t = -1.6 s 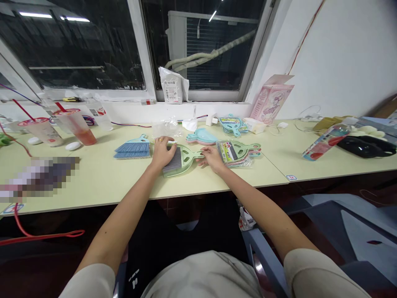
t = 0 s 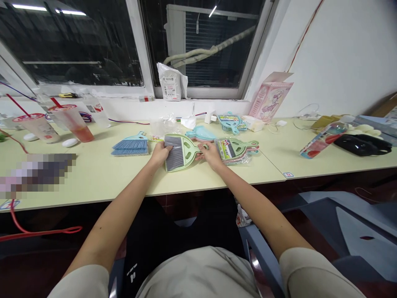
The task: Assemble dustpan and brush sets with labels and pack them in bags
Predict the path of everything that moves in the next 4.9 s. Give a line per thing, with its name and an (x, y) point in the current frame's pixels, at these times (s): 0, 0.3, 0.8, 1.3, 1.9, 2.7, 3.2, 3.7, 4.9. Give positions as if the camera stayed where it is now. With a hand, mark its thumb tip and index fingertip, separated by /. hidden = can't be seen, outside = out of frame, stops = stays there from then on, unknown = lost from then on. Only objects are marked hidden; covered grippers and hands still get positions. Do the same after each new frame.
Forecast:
light green dustpan: (182, 154) (182, 154) (180, 154) (181, 154) (190, 162) (188, 164) (188, 165) (191, 157) (191, 158)
green brush with grey bristles: (182, 151) (183, 152) (182, 152) (183, 152) (188, 157) (188, 159) (187, 160) (192, 151) (192, 153)
yellow-green printed label: hidden hidden hidden hidden hidden hidden (166, 142) (180, 153) (183, 154)
left hand: (175, 146)/(174, 144) (175, 146)/(173, 144) (175, 145)/(174, 143) (173, 143)/(173, 143) (169, 145)/(171, 144) (172, 146)/(172, 144) (168, 145)/(170, 148) (185, 154)/(186, 157) (182, 159)/(186, 150)
right hand: (196, 144)/(200, 145) (193, 148)/(199, 146) (192, 153)/(198, 152) (193, 152)/(198, 151) (203, 142)/(204, 142) (205, 143)/(205, 144) (204, 144)/(204, 144) (208, 142)/(208, 142) (208, 145)/(209, 144)

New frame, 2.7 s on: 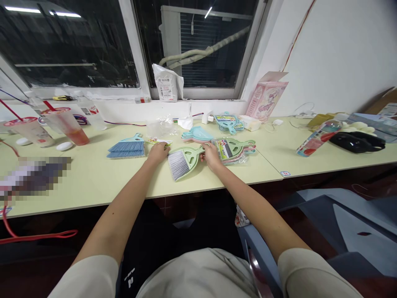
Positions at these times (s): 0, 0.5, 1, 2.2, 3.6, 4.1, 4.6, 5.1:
light green dustpan: (185, 166) (185, 166) (188, 158) (188, 159) (188, 156) (187, 159) (184, 160) (183, 160)
green brush with grey bristles: (184, 161) (184, 162) (188, 153) (188, 154) (189, 152) (188, 155) (185, 157) (185, 157)
yellow-green printed label: hidden (163, 144) (177, 154) (180, 156) (182, 153) (180, 157) stops
left hand: (169, 148)/(169, 146) (165, 147)/(167, 149) (181, 156)/(183, 158) (180, 161)/(183, 151) (183, 156)/(181, 148) (179, 151)/(178, 148) (162, 146)/(164, 143) (156, 141)/(152, 137)
right hand: (201, 144)/(202, 145) (201, 145)/(201, 145) (204, 143)/(205, 143) (205, 146)/(205, 145) (208, 144)/(207, 145) (204, 147)/(205, 146) (201, 152)/(200, 149) (200, 156)/(194, 150)

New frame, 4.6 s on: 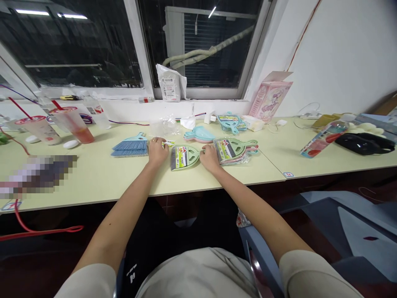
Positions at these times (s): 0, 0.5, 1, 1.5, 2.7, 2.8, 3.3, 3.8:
light green dustpan: (185, 160) (185, 160) (185, 159) (185, 159) (207, 157) (209, 151) (190, 149) (178, 150)
green brush with grey bristles: (187, 156) (187, 156) (187, 156) (187, 156) (209, 155) (211, 149) (193, 146) (181, 146)
yellow-green printed label: (181, 156) (181, 157) (181, 156) (180, 156) (203, 155) (204, 148) (186, 146) (173, 147)
clear plastic bag: hidden hidden hidden (162, 132) (170, 149) (174, 154) (170, 161) (182, 168)
left hand: (165, 145)/(167, 142) (158, 140)/(155, 136) (161, 141)/(157, 138) (150, 135)/(150, 131) (158, 159)/(160, 157) (160, 159)/(162, 157) (158, 163)/(161, 160) (166, 156)/(166, 156)
right hand: (203, 151)/(202, 149) (202, 155)/(196, 149) (202, 156)/(196, 151) (202, 158)/(195, 150) (226, 156)/(218, 151) (229, 152)/(220, 145) (210, 149)/(202, 142) (197, 150)/(190, 144)

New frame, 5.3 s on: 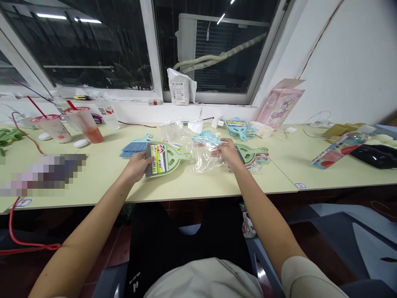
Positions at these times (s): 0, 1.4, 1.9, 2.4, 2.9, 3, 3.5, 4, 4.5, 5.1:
light green dustpan: (165, 161) (178, 156) (183, 158) (186, 158) (184, 158) (185, 159) (189, 159) (189, 160) (189, 160) (186, 162)
green brush with grey bristles: (167, 158) (180, 155) (186, 155) (189, 156) (187, 156) (188, 157) (191, 157) (192, 157) (191, 157) (188, 159)
yellow-green printed label: (158, 159) (173, 154) (178, 155) (182, 156) (179, 156) (180, 156) (183, 157) (183, 157) (183, 158) (179, 159)
clear plastic bag: (207, 155) (202, 160) (201, 160) (200, 160) (195, 160) (195, 160) (192, 161) (192, 160) (191, 160) (184, 162)
left hand: (160, 158)/(158, 153) (174, 154)/(170, 150) (178, 154)/(175, 151) (181, 155)/(180, 154) (179, 155)/(176, 155) (178, 154)/(174, 155) (177, 155)/(173, 155) (178, 156)/(180, 154) (181, 164)/(183, 153) (166, 161)/(168, 154)
right hand: (217, 148)/(221, 140) (208, 147)/(206, 146) (208, 148)/(205, 146) (207, 150)/(204, 148) (207, 152)/(204, 151) (207, 152)/(205, 151) (212, 151)/(210, 152) (212, 150)/(211, 152) (212, 150)/(211, 152) (208, 153)/(206, 156)

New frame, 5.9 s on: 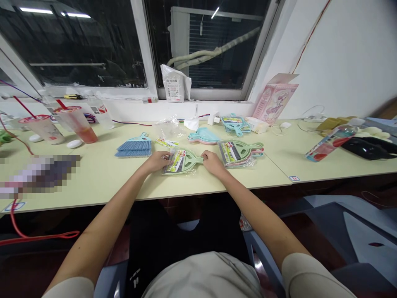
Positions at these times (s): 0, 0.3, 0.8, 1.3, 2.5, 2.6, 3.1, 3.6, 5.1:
left hand: (174, 161)/(172, 156) (175, 161)/(173, 155) (162, 161)/(164, 151) (173, 152)/(175, 154) (172, 154)/(169, 155) (173, 155)/(168, 155) (168, 159)/(176, 159) (168, 159)/(179, 161) (168, 158)/(168, 158)
right hand: (205, 156)/(200, 158) (205, 157)/(200, 159) (204, 169)/(205, 171) (190, 149)/(189, 142) (199, 151)/(194, 151) (200, 151)/(194, 151) (200, 153)/(195, 157) (198, 151)/(195, 154) (195, 153)/(197, 153)

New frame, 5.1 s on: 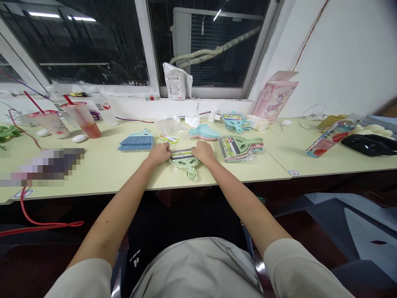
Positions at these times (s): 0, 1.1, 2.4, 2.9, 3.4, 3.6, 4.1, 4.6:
left hand: (169, 152)/(168, 152) (167, 150)/(168, 147) (178, 158)/(185, 148) (178, 149)/(179, 143) (176, 152)/(178, 144) (175, 150)/(177, 144) (179, 146)/(178, 140) (190, 151)/(189, 145)
right hand: (195, 147)/(197, 148) (201, 141)/(198, 141) (198, 149)/(193, 150) (191, 149)/(187, 148) (186, 160)/(180, 157) (182, 158)/(178, 158) (180, 161)/(179, 153) (194, 145)/(191, 135)

